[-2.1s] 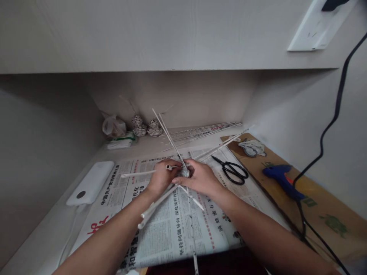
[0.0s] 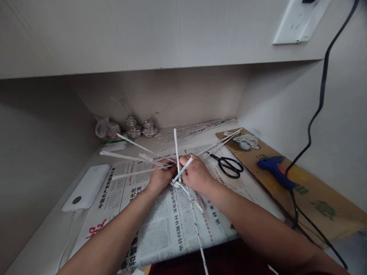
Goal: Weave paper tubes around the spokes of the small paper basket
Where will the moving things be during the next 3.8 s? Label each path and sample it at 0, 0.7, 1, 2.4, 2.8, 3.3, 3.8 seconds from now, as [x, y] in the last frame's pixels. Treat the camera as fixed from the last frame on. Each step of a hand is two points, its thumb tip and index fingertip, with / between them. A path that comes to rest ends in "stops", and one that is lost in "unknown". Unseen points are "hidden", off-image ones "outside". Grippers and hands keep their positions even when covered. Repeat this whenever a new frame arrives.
right hand: [183, 167]/[179, 168] [182, 166]/[185, 168] [182, 165]/[181, 157] [181, 168]/[181, 168] stops

